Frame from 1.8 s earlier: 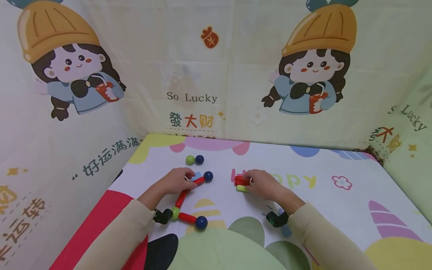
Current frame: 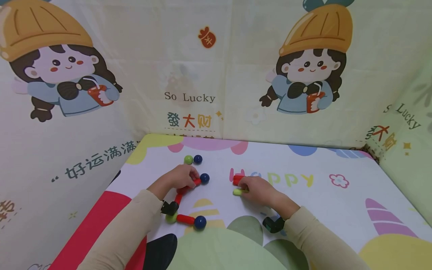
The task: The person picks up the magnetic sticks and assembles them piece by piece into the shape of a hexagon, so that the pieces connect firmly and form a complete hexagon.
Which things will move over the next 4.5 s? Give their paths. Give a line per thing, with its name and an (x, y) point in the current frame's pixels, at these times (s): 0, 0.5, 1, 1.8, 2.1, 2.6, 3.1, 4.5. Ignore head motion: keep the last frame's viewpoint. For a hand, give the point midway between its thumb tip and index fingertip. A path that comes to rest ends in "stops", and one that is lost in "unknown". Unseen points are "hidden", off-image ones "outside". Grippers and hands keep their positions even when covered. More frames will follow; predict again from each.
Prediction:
magnetic stick and ball assembly: (179, 199) (177, 201) (174, 204) (174, 205) (174, 205) (173, 205) (170, 208) (168, 203)
light green magnetic stick: (238, 192) (234, 191) (222, 187) (213, 183) (213, 184) (212, 181) (203, 177) (202, 179)
left hand: (196, 185) (193, 188) (192, 191) (192, 191) (192, 191) (191, 191) (184, 192) (193, 187)
right hand: (240, 194) (237, 193) (224, 188) (213, 183) (213, 184) (219, 183) (220, 183) (198, 162)

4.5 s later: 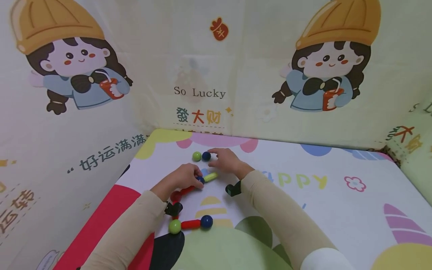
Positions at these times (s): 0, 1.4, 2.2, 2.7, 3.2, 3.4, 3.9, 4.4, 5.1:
dark blue magnetic ball: (207, 157) (225, 173) (224, 177) (224, 179) stops
red magnetic stick: hidden hidden hidden hidden (249, 184) (249, 183) (248, 183) (244, 184) (233, 181)
right hand: (207, 159) (223, 175) (221, 179) (226, 176) (247, 177) (250, 180) (252, 186) (247, 187) (236, 183)

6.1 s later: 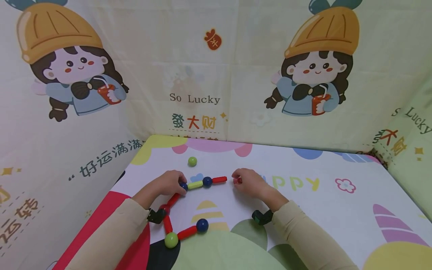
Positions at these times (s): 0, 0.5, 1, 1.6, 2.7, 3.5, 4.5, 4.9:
magnetic stick and ball assembly: (165, 210) (160, 220) stops
light green magnetic stick: (195, 185) (186, 188) stops
dark blue magnetic ball: (207, 181) (197, 182) stops
red magnetic stick: (219, 180) (209, 178) (209, 177) (208, 177) (208, 178) (208, 178) (209, 182) (209, 182)
light green magnetic ball: (192, 161) (192, 161) (192, 161) (192, 161) (201, 162) (222, 174) (221, 179) (222, 181)
left hand: (185, 191) (175, 197) (186, 189) stops
right hand: (233, 183) (234, 184) (233, 182) (206, 165) (197, 161) (221, 176) (220, 182) (227, 179)

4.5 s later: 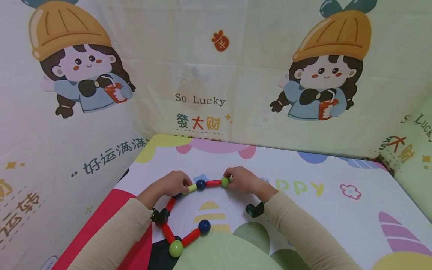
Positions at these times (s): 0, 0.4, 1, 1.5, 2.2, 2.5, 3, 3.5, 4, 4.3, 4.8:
magnetic stick and ball assembly: (163, 221) (163, 221) (164, 223) (164, 223) (164, 224) (164, 225) (165, 226) (166, 226) (169, 225) (169, 228) (178, 232)
light green magnetic ball: (225, 181) (226, 183) (226, 184) (227, 184) (227, 184) (227, 185) (228, 187) (229, 189) (231, 193) stops
red magnetic stick: hidden hidden (244, 184) (239, 184) (237, 185) (236, 185) (235, 190) (235, 194) (236, 204) (236, 204) (232, 205)
left hand: (189, 192) (189, 192) (189, 193) (189, 194) (189, 194) (189, 194) (190, 195) (192, 193) (194, 201) (205, 225) (216, 228)
right hand: (224, 184) (232, 182) (245, 186) (238, 187) (236, 187) (235, 188) (235, 194) (236, 197) (233, 197) (231, 196) (228, 196)

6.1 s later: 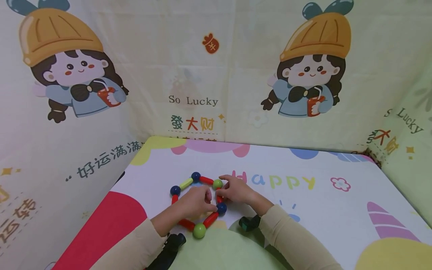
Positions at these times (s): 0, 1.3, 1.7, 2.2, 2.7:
magnetic stick and ball assembly: (187, 224) (192, 216) (193, 214) stops
light green magnetic stick: (186, 183) (193, 182) (193, 181) stops
red magnetic stick: (207, 181) (211, 176) (211, 174) stops
light green magnetic ball: (217, 184) (222, 177) (222, 175) stops
red magnetic stick: (219, 197) (227, 186) (227, 184) stops
left hand: (212, 208) (185, 193) (186, 190) stops
right hand: (217, 188) (233, 194) (232, 193) stops

